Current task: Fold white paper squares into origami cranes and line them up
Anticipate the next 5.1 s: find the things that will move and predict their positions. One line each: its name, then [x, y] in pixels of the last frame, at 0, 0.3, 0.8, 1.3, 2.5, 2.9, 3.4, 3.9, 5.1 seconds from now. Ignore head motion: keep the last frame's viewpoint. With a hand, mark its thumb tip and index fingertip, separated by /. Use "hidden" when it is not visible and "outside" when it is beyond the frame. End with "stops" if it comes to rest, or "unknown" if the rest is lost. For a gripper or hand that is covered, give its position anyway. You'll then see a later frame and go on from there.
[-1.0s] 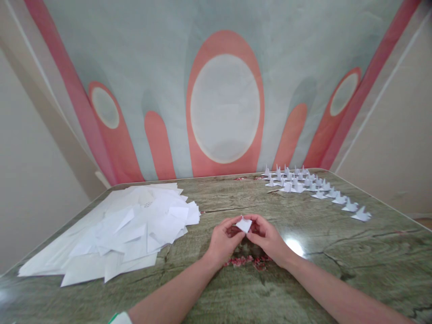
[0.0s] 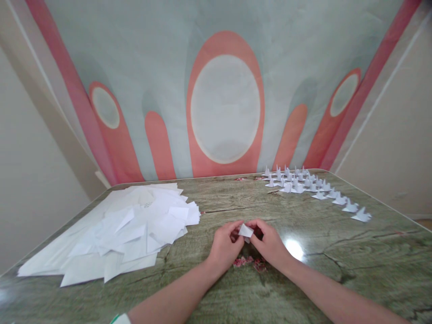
left hand: [241, 237]/[245, 222] [237, 235]/[243, 228] [239, 235]/[245, 231] [245, 233]/[245, 230] [241, 232]/[245, 229] [240, 231]/[247, 229] [241, 230]/[248, 227] [241, 229]/[249, 227] [242, 227]/[248, 227]

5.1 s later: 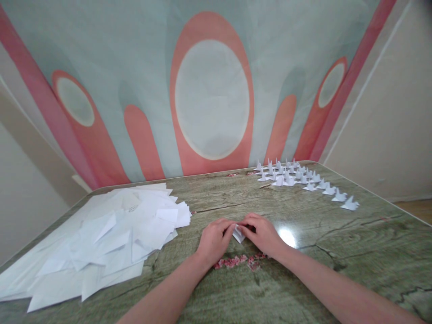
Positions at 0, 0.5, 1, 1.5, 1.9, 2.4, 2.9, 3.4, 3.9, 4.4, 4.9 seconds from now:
left hand: [234, 226]/[240, 225] [243, 238]/[241, 228] [240, 234]/[241, 228] [241, 234]/[242, 230] [244, 235]/[243, 230] [242, 233]/[243, 231] [242, 234]/[242, 234] [241, 235]/[242, 233] [240, 235]/[242, 233] [241, 236]/[244, 233] [244, 241]/[244, 235]
right hand: [240, 226]/[238, 228] [241, 228]/[240, 230] [243, 228]/[241, 231] [246, 231]/[241, 232] [247, 231]/[241, 232] [246, 230]/[242, 233] [247, 230]/[243, 233] [246, 231]/[242, 231] [246, 231]/[246, 235] [246, 230]/[247, 237] [251, 233]/[247, 238]

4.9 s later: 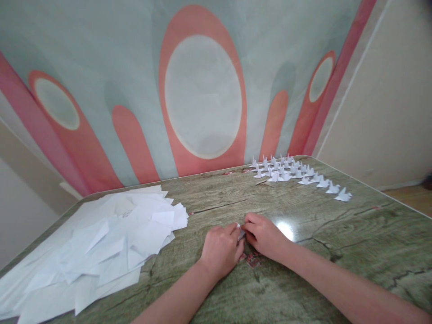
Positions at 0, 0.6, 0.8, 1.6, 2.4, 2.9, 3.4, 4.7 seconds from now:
left hand: [242, 240]/[242, 234] [246, 246]/[241, 234] [246, 248]/[243, 234] [234, 231]/[238, 232] [234, 240]/[239, 226] [235, 239]/[236, 223] [235, 239]/[238, 223] [233, 232]/[234, 227]
right hand: [249, 232]/[245, 236] [248, 235]/[246, 236] [246, 236]/[244, 234] [242, 245]/[243, 248] [248, 228]/[241, 231] [244, 229]/[237, 227] stops

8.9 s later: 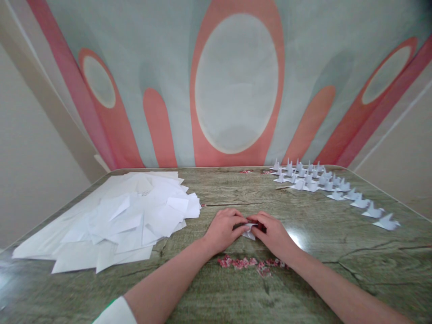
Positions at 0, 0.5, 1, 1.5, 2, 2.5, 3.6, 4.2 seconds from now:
left hand: [250, 228]/[251, 225] [249, 229]/[250, 226] [250, 230]/[249, 228] [247, 227]/[248, 227] [246, 228]/[245, 229] [245, 226]/[247, 228] [247, 231]/[249, 229] [246, 231]/[246, 233]

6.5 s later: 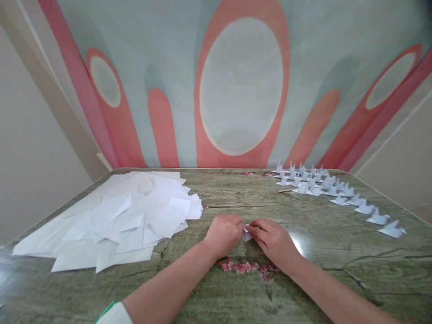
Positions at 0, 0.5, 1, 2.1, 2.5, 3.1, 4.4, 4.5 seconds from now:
left hand: [244, 231]/[241, 232] [240, 233]/[247, 230] [238, 231]/[249, 229] [246, 231]/[249, 227] [247, 230]/[248, 231] [248, 233]/[246, 234] [239, 233]/[249, 231] [238, 233]/[248, 231]
right hand: [253, 233]/[246, 231] [256, 237]/[248, 233] [260, 241]/[246, 232] [255, 234]/[250, 233] [255, 232]/[250, 232] [255, 234]/[249, 234] [257, 240]/[246, 236] [259, 243]/[247, 238]

